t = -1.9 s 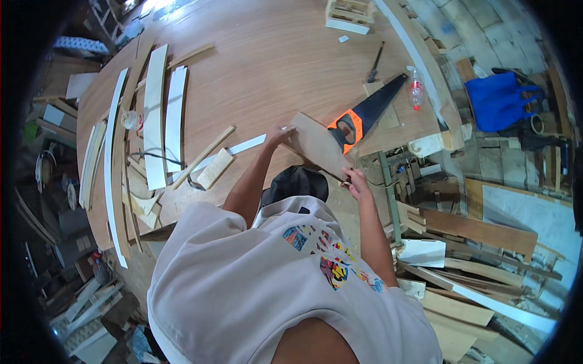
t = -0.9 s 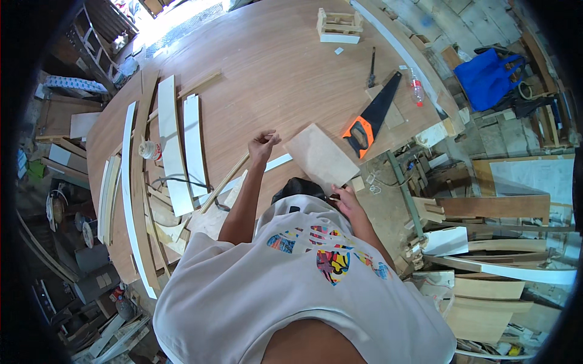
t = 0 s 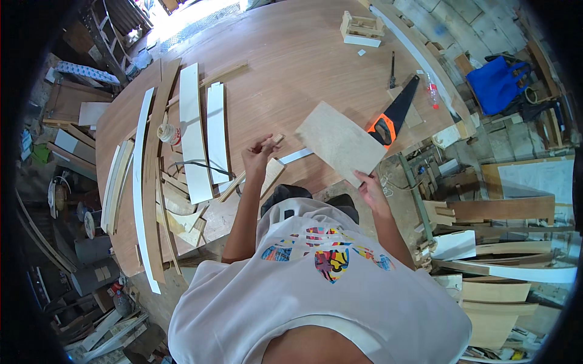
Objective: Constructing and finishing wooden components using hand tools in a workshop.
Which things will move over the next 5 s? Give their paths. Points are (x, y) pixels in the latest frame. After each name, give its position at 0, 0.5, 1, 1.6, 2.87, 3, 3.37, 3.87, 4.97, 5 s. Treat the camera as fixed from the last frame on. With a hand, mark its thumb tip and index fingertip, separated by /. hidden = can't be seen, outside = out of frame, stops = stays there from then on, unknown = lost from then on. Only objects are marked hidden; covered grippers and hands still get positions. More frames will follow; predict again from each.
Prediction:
rectangular plywood panel: (341, 144) (336, 135) (323, 144) (333, 141) (348, 137) stops
left hand: (273, 141)/(271, 135) (248, 147)/(250, 143) (254, 152)/(248, 146) (255, 156)/(252, 150) (278, 135)/(269, 126) (278, 135)/(268, 127) (273, 133)/(267, 129) (253, 132)/(264, 124) stops
right hand: (357, 172)/(359, 162) (361, 169)/(367, 156) (354, 173)/(360, 157) (364, 174)/(368, 160) (377, 172)/(381, 159) stops

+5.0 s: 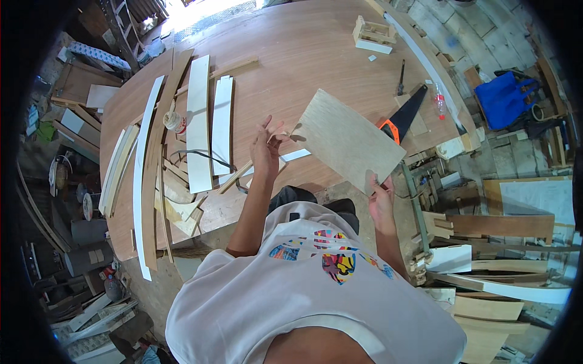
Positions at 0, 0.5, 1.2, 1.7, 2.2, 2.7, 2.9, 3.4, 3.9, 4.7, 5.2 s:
rectangular plywood panel: (348, 141) (345, 142) (342, 140) (344, 140) (344, 141) (346, 142) (347, 142) (353, 141) (351, 141) (343, 166) (341, 168)
left hand: (259, 125)/(272, 119) (271, 127)/(275, 129) (269, 127)/(276, 131) (278, 125)/(279, 138) (278, 126)/(277, 144) (277, 130)/(272, 129) (279, 133)/(275, 136) (273, 140)/(274, 141) (283, 134)/(279, 139) (240, 143)/(231, 149) (252, 147)/(242, 154)
right hand: (373, 177)/(379, 163) (371, 176)/(377, 163) (370, 174)/(374, 161) (371, 174)/(376, 162) (369, 175)/(374, 163) (371, 175)/(375, 164) (370, 175)/(374, 164) (374, 177)/(379, 164) (377, 176)/(379, 167) (363, 187)/(366, 181) (361, 188)/(363, 184)

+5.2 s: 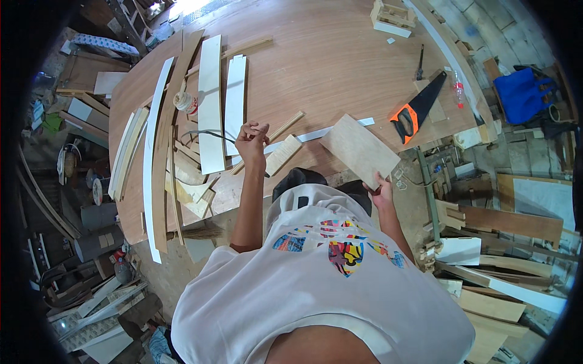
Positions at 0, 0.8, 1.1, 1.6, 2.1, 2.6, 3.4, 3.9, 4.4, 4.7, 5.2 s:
rectangular plywood panel: (360, 151) (353, 144) stops
small white-faced wood block: (282, 155) (285, 149) (303, 134) (351, 134) (356, 136) (354, 136) (312, 124) (304, 125) stops
left hand: (267, 126)/(257, 134) (286, 163)/(275, 150) (306, 156)/(300, 141) (351, 146)/(349, 145) (348, 148)/(342, 145) (343, 151)/(337, 148) (302, 138)/(293, 136) (292, 143)/(284, 138) (268, 180)/(267, 184) (252, 218)/(253, 222) (277, 196)/(276, 199)
right hand: (378, 173)/(380, 168) (366, 164)/(364, 163) (374, 168)/(375, 169) (375, 200)/(377, 199) (377, 206)/(379, 204) (376, 204)/(378, 202) (375, 200)/(375, 198) (388, 188)/(389, 186) (429, 135)/(439, 129) (425, 126)/(440, 111) (427, 127)/(441, 111)

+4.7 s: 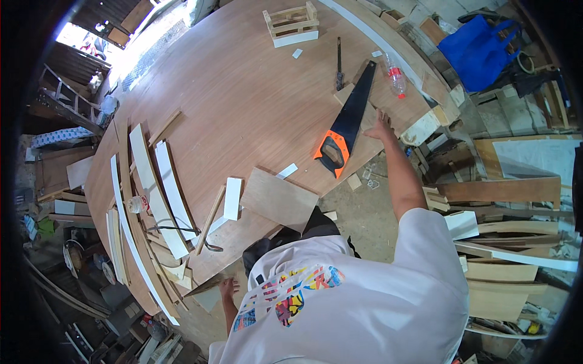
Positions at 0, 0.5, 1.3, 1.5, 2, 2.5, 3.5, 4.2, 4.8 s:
wooden sanding block with red sandpaper: (361, 109) (363, 111) (375, 118) (374, 119) (377, 130) (382, 145) (285, 181) (295, 184) (327, 171)
left hand: (230, 276)/(233, 277) (241, 256)/(242, 256) (250, 250)/(253, 253) (249, 249)/(253, 253) (247, 249)/(252, 252) (248, 248)/(252, 255) (238, 242)/(241, 244) (236, 236)/(242, 239) (200, 242)/(205, 241)
right hand: (366, 134)/(379, 109) (368, 135)/(381, 109) (382, 138)/(394, 113) (381, 141)/(396, 116) (377, 152)/(398, 132) (383, 160)/(402, 150) (308, 187)/(307, 185) (315, 187)/(321, 182) (345, 172)/(351, 169)

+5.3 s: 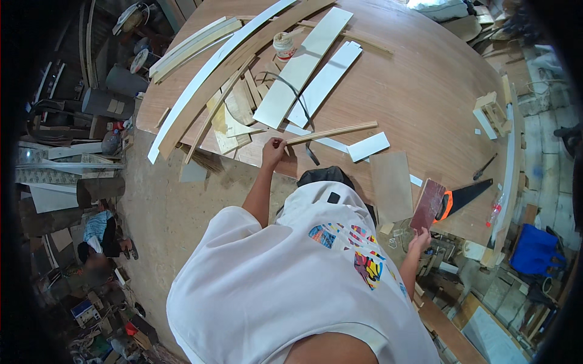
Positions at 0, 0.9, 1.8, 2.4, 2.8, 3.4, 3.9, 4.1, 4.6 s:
shorter thin wooden stick: (330, 133) (346, 131) stops
longer thin wooden stick: (215, 109) (223, 103) (231, 124) (324, 125) (341, 107) (355, 124) stops
white-faced board with notched end: (323, 84) (323, 84) (323, 84) (323, 84) (323, 84) (328, 84) (323, 76) (319, 73) (366, 101)
dark metal coping saw frame: (296, 94) (296, 94) (296, 94) (296, 94) (296, 94) (296, 94) (306, 104) (317, 87) (296, 126)
left hand: (284, 141)/(282, 140) (209, 131)/(202, 130) (217, 159)/(214, 156) (301, 141)/(299, 134) (320, 116)/(317, 107) (322, 110)/(307, 95) (321, 92)/(314, 92) (321, 81)/(317, 87) (343, 112)/(344, 114)
right hand: (424, 227)/(426, 227) (402, 251)/(404, 250) (392, 239)/(393, 238) (378, 239)/(378, 237) (370, 259)/(369, 257) (369, 260)/(367, 258) (380, 247)/(379, 245) (389, 245)/(389, 244) (399, 192)/(399, 195)

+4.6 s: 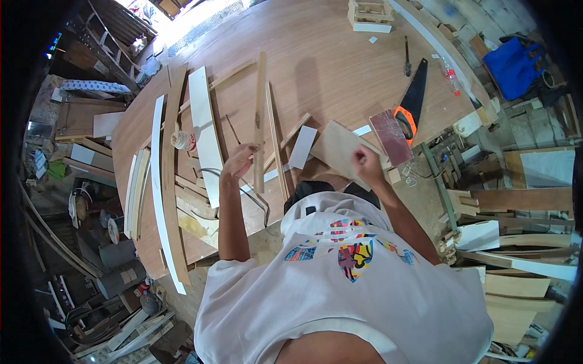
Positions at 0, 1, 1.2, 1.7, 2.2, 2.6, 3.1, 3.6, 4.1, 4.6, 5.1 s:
rectangular plywood panel: (346, 153) (346, 153) (346, 153) (346, 153) (346, 153) (349, 155) (343, 160) (354, 165) (367, 177) stops
white-faced board with notched end: (260, 123) (368, 133) (360, 135) (358, 134) (361, 127) (361, 126) (362, 123) (364, 124) (355, 128) (346, 130) (348, 128)
left hand: (254, 147)/(258, 147) (332, 189)/(326, 191) (338, 194)/(334, 197) (336, 190)/(332, 192) (334, 182)/(332, 170) (334, 181)/(331, 167) (334, 173)/(329, 166) (333, 172)/(329, 164) (318, 170)/(320, 160) (320, 169)/(311, 163) (329, 175)/(329, 181)
right hand: (352, 155)/(355, 157) (361, 135)/(363, 136) (361, 133)/(362, 140) (356, 134)/(362, 137) (378, 153)/(379, 161) (370, 175)/(367, 176) (359, 180)/(359, 181) (356, 185)/(357, 187) (382, 210)/(378, 211) (389, 236)/(386, 239) (375, 198)/(374, 198)

